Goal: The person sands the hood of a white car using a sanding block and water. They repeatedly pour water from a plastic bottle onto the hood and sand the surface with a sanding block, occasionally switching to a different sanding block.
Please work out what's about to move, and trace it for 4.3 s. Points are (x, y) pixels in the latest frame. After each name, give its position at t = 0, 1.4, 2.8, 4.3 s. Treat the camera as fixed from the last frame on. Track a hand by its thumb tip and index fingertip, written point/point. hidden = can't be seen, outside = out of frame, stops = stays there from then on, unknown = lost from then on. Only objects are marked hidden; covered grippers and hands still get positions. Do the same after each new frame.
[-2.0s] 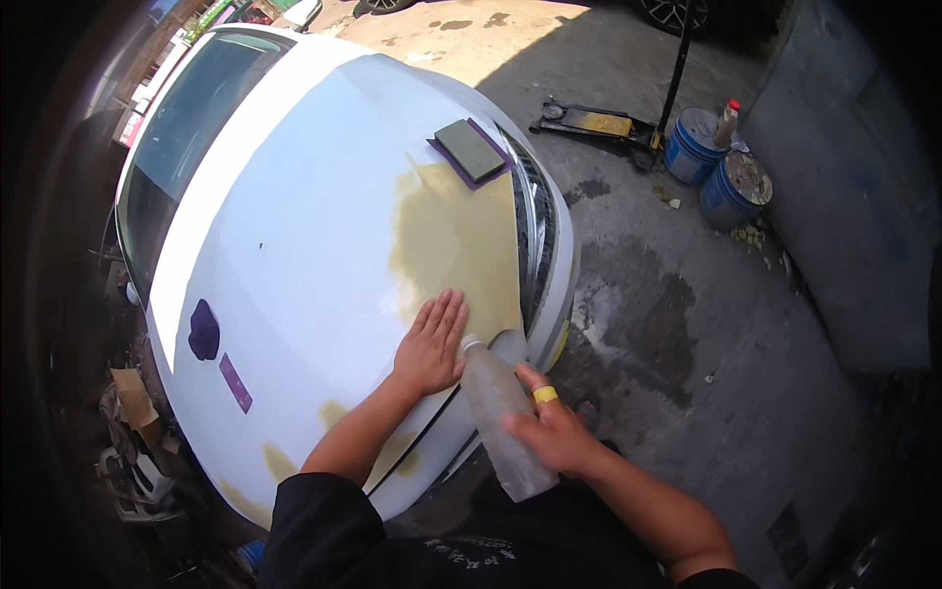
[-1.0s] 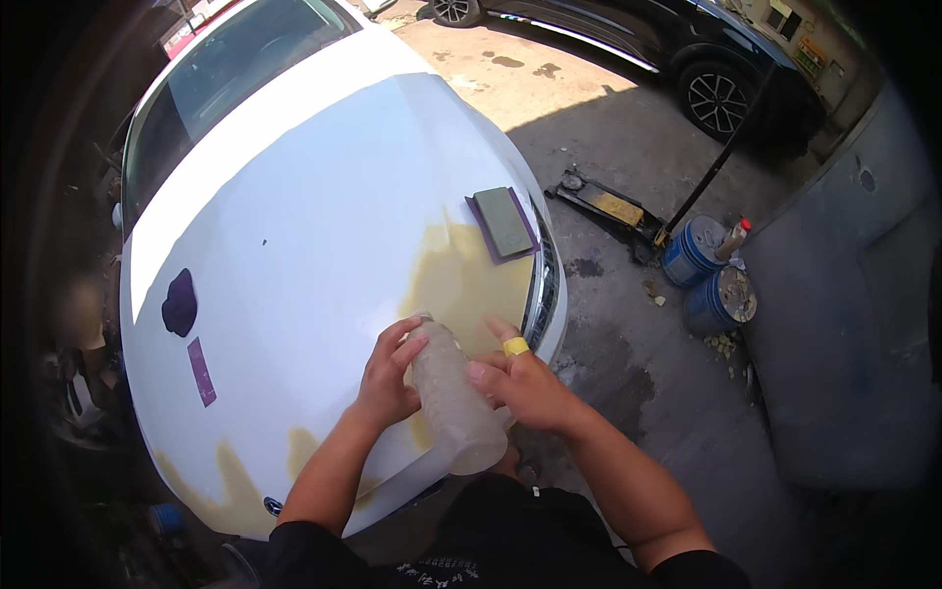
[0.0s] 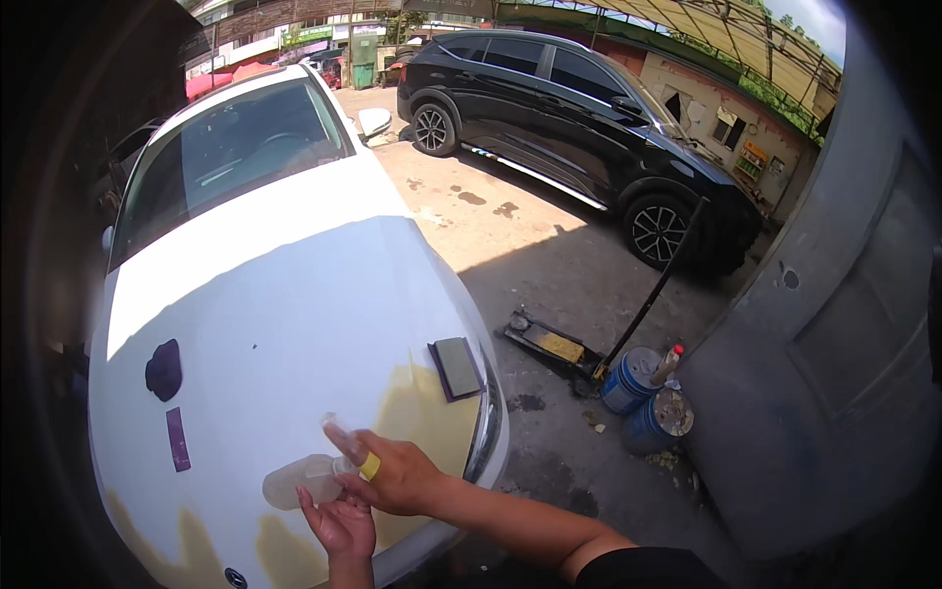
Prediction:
clear plastic water bottle: (306, 482) hidden hidden outside

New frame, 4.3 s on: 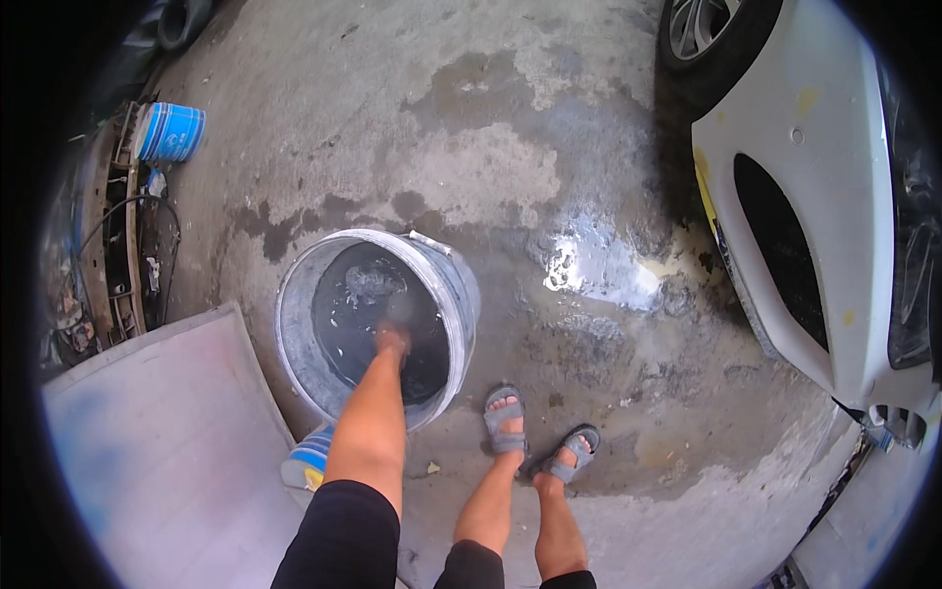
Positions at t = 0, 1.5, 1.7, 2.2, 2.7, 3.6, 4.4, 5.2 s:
clear plastic water bottle: (395, 312) hidden hidden (378, 314) (557, 585) hidden outside hidden
left hand: (407, 323)/(405, 322) (411, 321)/(400, 318) (422, 313)/(411, 314) (402, 318)/(370, 304) (584, 588)/(571, 568) outside outside unknown
right hand: outside outside outside (641, 581)/(656, 563) outside unknown

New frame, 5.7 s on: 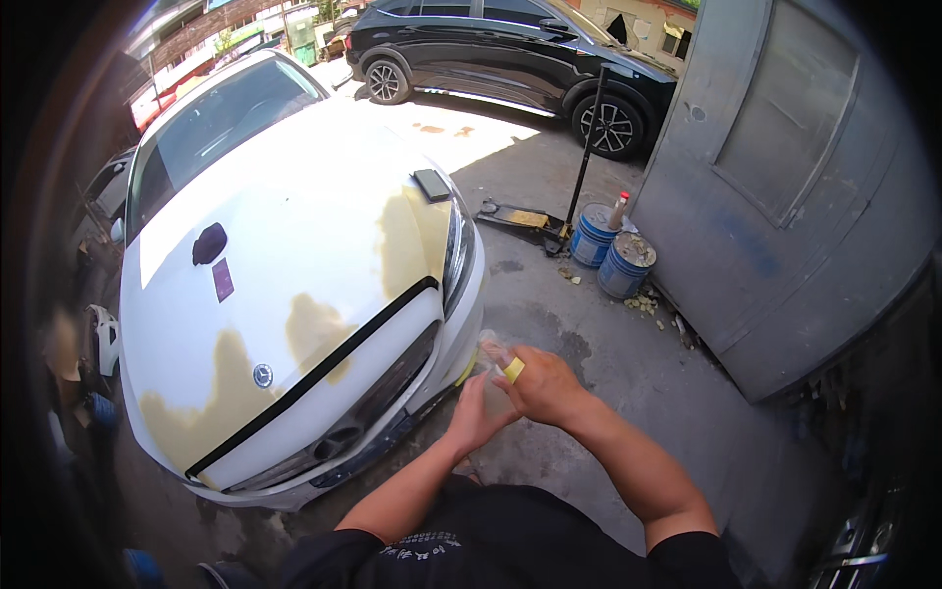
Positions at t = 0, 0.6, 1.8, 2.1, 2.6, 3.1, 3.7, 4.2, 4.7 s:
clear plastic water bottle: (495, 386) (384, 233) (303, 261) (305, 264) (319, 251) (322, 252) (316, 229) (332, 227) (334, 223)
grey sanding block with purple sandpaper: (431, 184) (431, 184) (428, 188) (438, 180) (457, 172) (452, 223) (434, 240) (433, 256) (437, 259)
white bottle cap: hidden hidden (310, 259) (313, 262) (329, 249) (339, 246) (357, 235) (373, 244) (370, 245)
left hand: (514, 408)/(491, 375) (360, 243)/(387, 231) (288, 263)/(299, 251) (288, 264)/(300, 253) (302, 251)/(316, 240) (311, 246)/(320, 242) (321, 222)/(323, 226) (341, 224)/(336, 222) (336, 221)/(337, 218)
right hand: (496, 385)/(483, 343) (401, 237)/(381, 207) (423, 205)/(431, 180) (435, 183)/(445, 167) (470, 171)/(453, 173) (445, 235)/(451, 222) (424, 260)/(436, 240) (422, 275)/(433, 257) (424, 285)/(439, 263)

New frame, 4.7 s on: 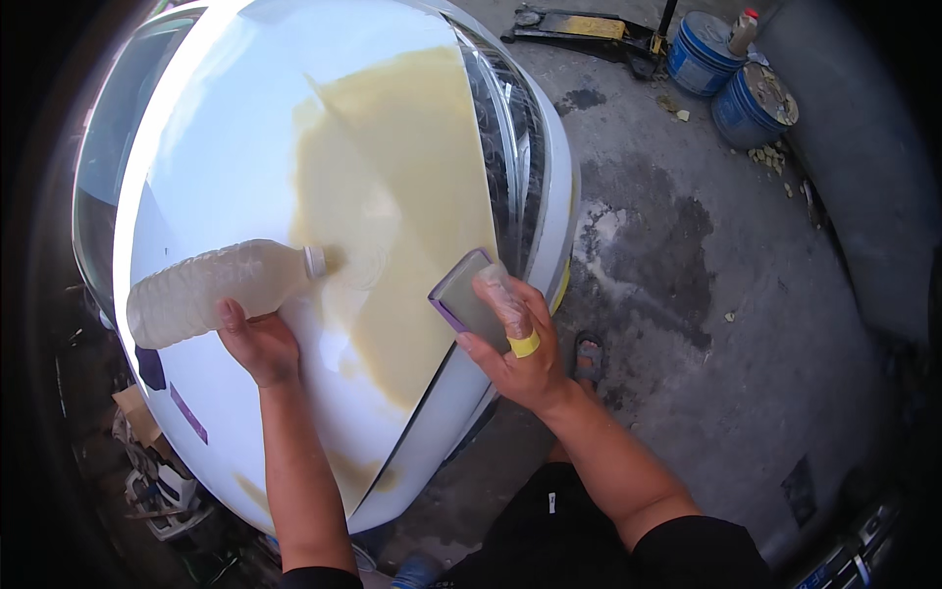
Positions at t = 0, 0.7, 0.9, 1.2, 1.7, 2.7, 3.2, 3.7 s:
clear plastic water bottle: (221, 292) (221, 288) (218, 286) (218, 288) (218, 288) (222, 303) (234, 306) (234, 307)
grey sanding block with purple sandpaper: (474, 300) (467, 278) (463, 264) (480, 332) (474, 333) (440, 261) (428, 237) (439, 237)
white bottle cap: (315, 262) (313, 257) (313, 253) (312, 257) (315, 257) (315, 235) (318, 221) (316, 223)
left hand: (216, 301)/(225, 259) (213, 295)/(224, 255) (212, 293)/(223, 252) (213, 298)/(224, 257) (214, 296)/(222, 257) (235, 302)/(223, 266) (257, 300)/(230, 274) (255, 302)/(229, 276)
right hand: (462, 338)/(482, 282) (460, 317)/(478, 261) (453, 292)/(474, 234) (469, 362)/(484, 311) (466, 362)/(474, 313) (444, 301)/(442, 244) (435, 279)/(425, 221) (441, 275)/(442, 216)

